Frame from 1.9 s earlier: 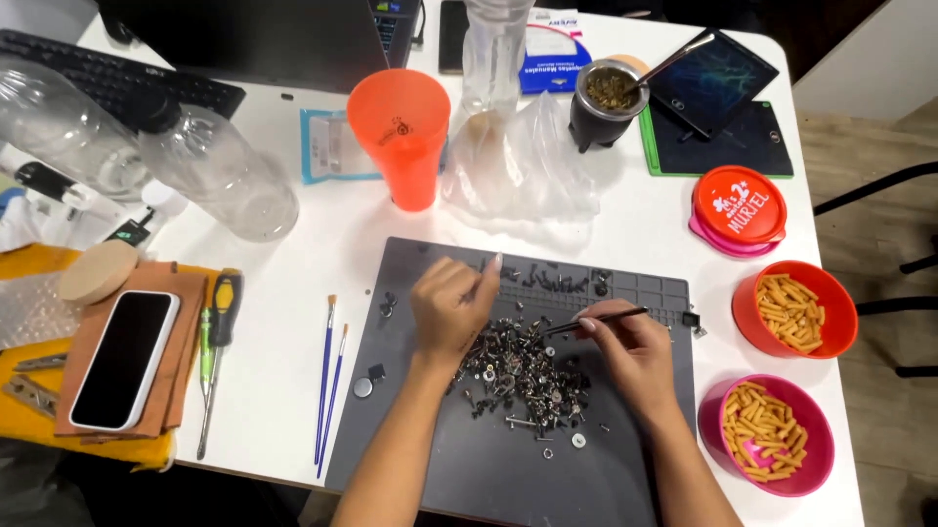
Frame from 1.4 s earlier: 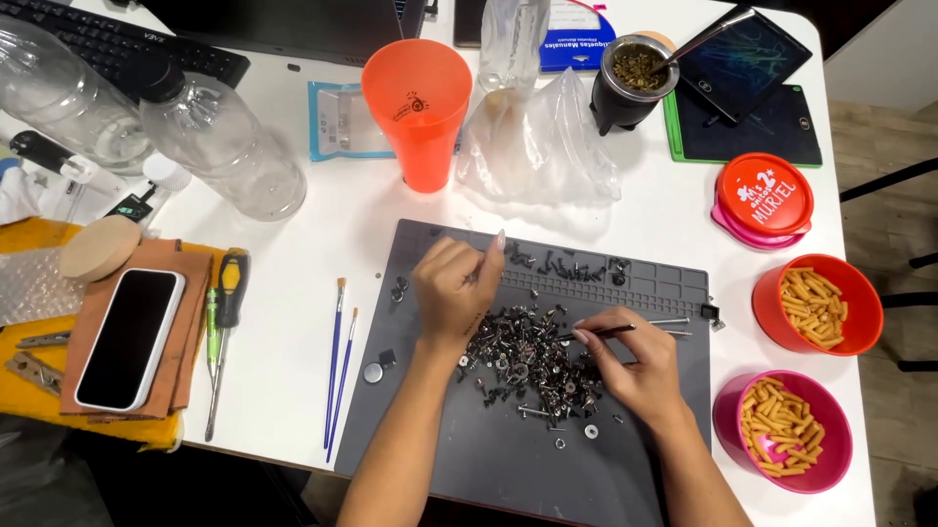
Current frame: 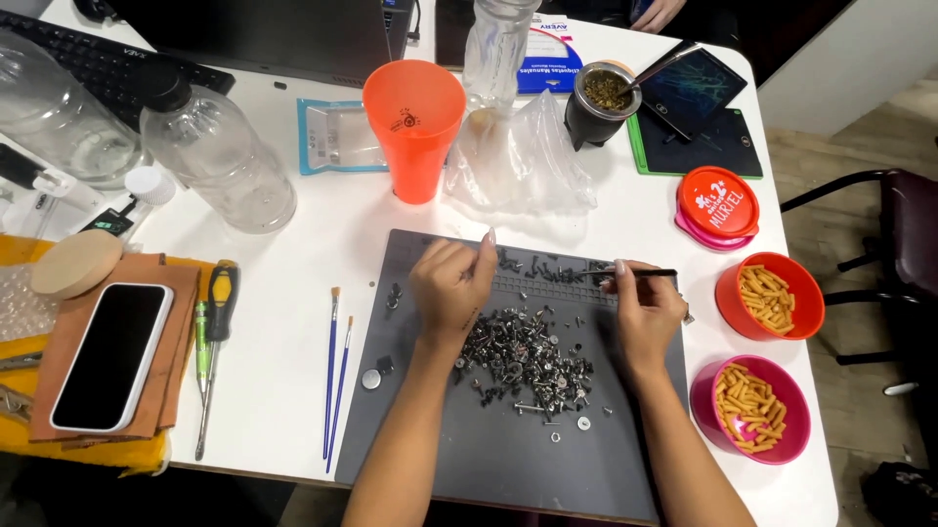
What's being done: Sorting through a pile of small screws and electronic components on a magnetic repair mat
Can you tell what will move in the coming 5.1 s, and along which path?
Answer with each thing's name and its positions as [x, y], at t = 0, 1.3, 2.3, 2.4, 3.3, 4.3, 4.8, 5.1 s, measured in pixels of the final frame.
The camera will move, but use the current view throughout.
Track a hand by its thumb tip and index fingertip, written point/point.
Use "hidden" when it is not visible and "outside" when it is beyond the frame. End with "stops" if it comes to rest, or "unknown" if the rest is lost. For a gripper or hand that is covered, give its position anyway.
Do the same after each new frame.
black tweezers: [630, 272] [595, 313] [585, 309] [580, 312] [592, 300] [622, 286] [620, 281] [563, 314]
left hand: [488, 237]/[481, 281] [474, 232]/[469, 274] stops
right hand: [622, 266]/[620, 268] [577, 309]/[579, 312] [565, 307]/[566, 306] [555, 311]/[555, 310] [571, 298]/[569, 300] [597, 280]/[597, 282] [603, 272]/[604, 273] [539, 312]/[539, 310]

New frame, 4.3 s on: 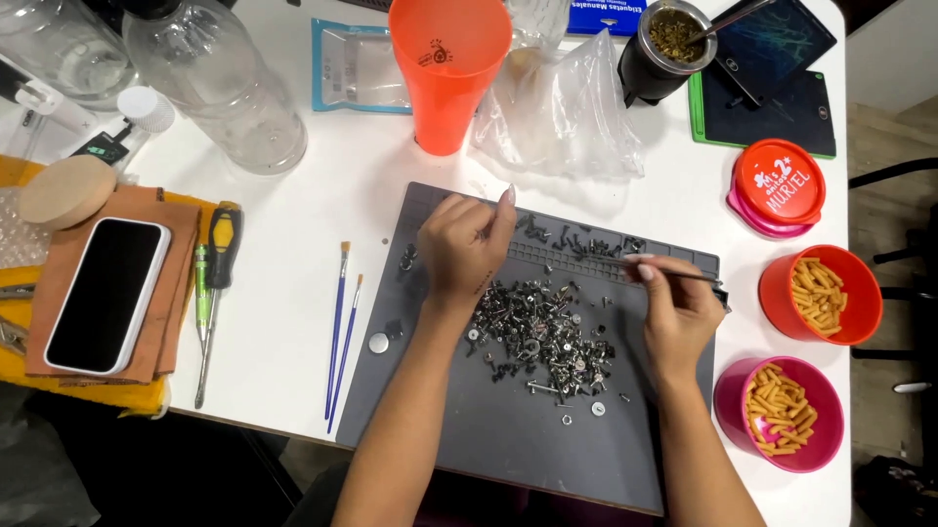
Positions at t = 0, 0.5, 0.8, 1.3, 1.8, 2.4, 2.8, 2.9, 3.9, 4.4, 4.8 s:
black tweezers: [670, 272] [667, 265] [600, 297] [580, 296] [658, 279] [776, 276] [754, 279] [764, 280] [743, 288] [759, 280] [766, 282]
small black screw: hidden hidden hidden hidden hidden [699, 263] [681, 272] [689, 273] [669, 294] [703, 275] [710, 277]
left hand: [507, 192]/[496, 241] [510, 193]/[501, 241] [509, 193]/[499, 240] [514, 194]/[499, 245] [525, 203]/[506, 250] [527, 205]/[511, 251] [528, 209]/[516, 254] [531, 212]/[518, 254] [503, 196]/[503, 240] [513, 199]/[512, 242] [517, 201]/[516, 244]
right hand: [642, 262]/[641, 264] [648, 253]/[649, 254] [573, 292]/[574, 290] [554, 292]/[554, 293] [647, 272]/[647, 272] [770, 263]/[769, 265] [743, 265]/[743, 268] [753, 268]/[751, 269] [729, 279]/[731, 279] [751, 268]/[754, 269] [759, 268]/[760, 272]

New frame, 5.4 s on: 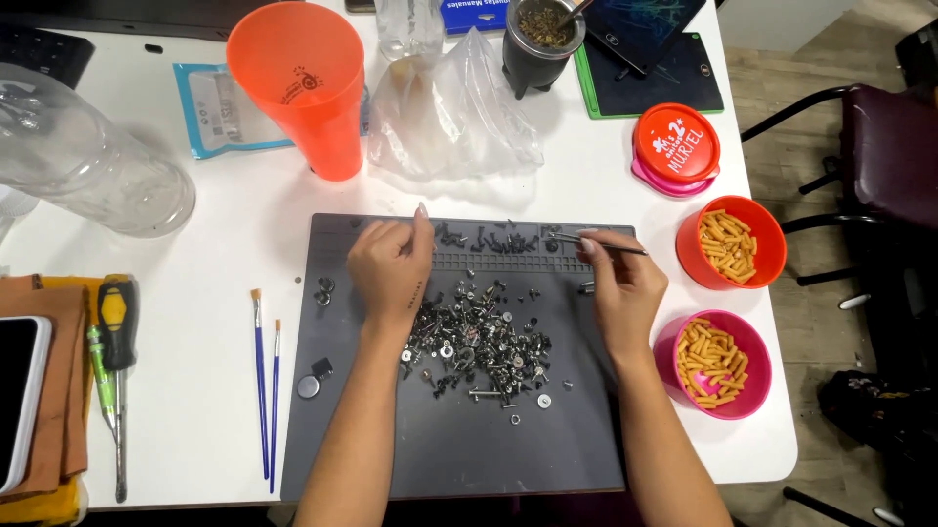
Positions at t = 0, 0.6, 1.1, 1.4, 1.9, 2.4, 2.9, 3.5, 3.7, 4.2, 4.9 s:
black tweezers: [604, 244] [603, 246] [575, 236] [555, 250] [560, 251] [621, 249] [560, 295] [556, 298] [559, 292] [703, 256] [708, 256]
silver flat-head screw: hidden hidden hidden hidden hidden hidden hidden [509, 327] [511, 325] [627, 247] [644, 246]
left hand: [419, 212]/[428, 255] [419, 211]/[432, 252] [419, 210]/[431, 250] [422, 211]/[435, 251] [422, 214]/[438, 253] [492, 266]/[475, 273] [481, 261]/[462, 270] [469, 250]/[453, 268] [469, 251]/[452, 268] [477, 249]/[462, 269] [492, 255]/[476, 276]
right hand: [587, 237]/[585, 236] [587, 240]/[584, 238] [576, 234]/[571, 230] [547, 244]/[539, 238] [553, 254]/[546, 245] [614, 247]/[609, 238] [550, 296]/[544, 287] [553, 300]/[543, 294] [553, 295]/[544, 288] [694, 248]/[693, 243] [699, 247]/[697, 243]

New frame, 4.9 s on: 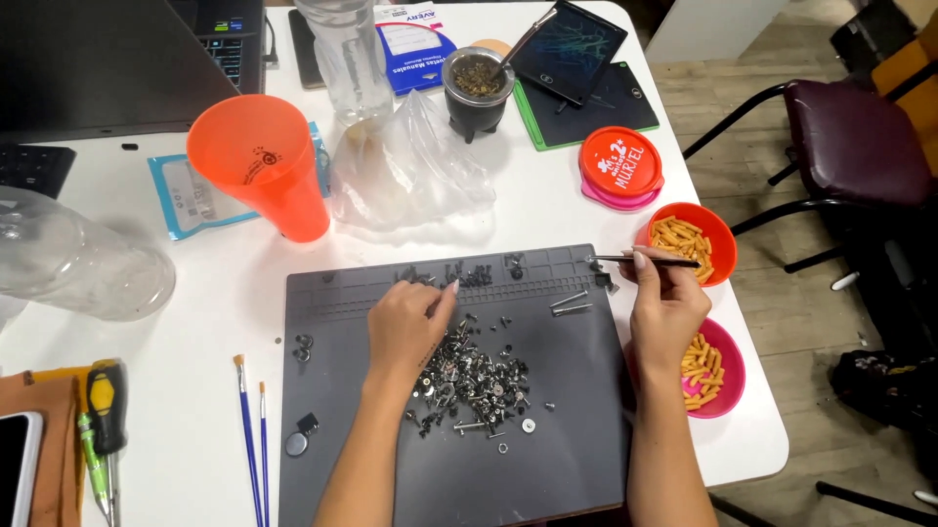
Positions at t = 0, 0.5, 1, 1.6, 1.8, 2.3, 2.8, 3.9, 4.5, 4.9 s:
black tweezers: [648, 261] [638, 265] [609, 272] [603, 270] [601, 270] [590, 270] [580, 263] [572, 259] [549, 258] [559, 259]
silver flat-head screw: [591, 259] [585, 266] [550, 284] [544, 281] [535, 283] [526, 283] [516, 272] [492, 269] stops
left hand: [454, 288]/[444, 309] [454, 289]/[444, 309] [449, 288]/[439, 308] [405, 275]/[406, 297] [373, 266]/[380, 290] [387, 266]/[395, 291] [400, 265]/[408, 294] [381, 260]/[390, 296] [381, 257]/[392, 296] [372, 257]/[385, 292]
right hand: [638, 254]/[636, 250] [629, 257]/[626, 255] [598, 265]/[595, 263] [594, 264]/[591, 262] [594, 264]/[591, 261] [595, 262]/[589, 260] [574, 259]/[571, 254] [566, 255]/[564, 252] [542, 255]/[539, 252] [555, 254]/[551, 254]

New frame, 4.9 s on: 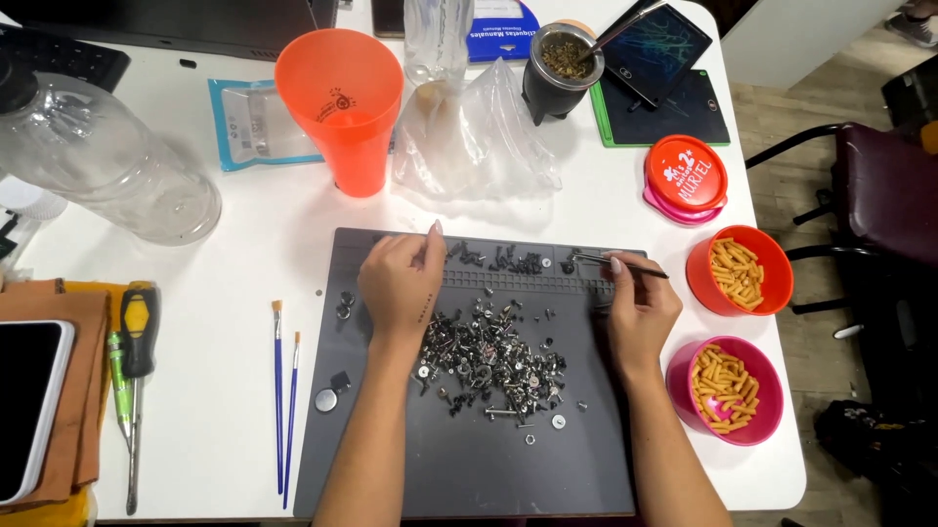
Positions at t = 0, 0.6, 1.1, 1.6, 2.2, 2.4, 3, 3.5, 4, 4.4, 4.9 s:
black tweezers: [623, 265] [622, 261] [615, 263] [611, 264] [630, 261] [636, 263] [615, 274] [626, 277] [643, 286] [644, 282] [636, 288]
small round metal washer: [567, 266] [567, 266] [567, 266] [567, 266] [567, 266] [567, 266] [569, 269] [578, 281] stops
right hand: [619, 259]/[614, 258] [618, 255]/[615, 253] [609, 257]/[605, 254] [603, 258]/[599, 255] [626, 256]/[623, 255] [634, 258]/[631, 256] [608, 266]/[603, 264] [618, 268]/[614, 267] [635, 276]/[629, 278] [641, 272]/[635, 270] [626, 279]/[622, 279]

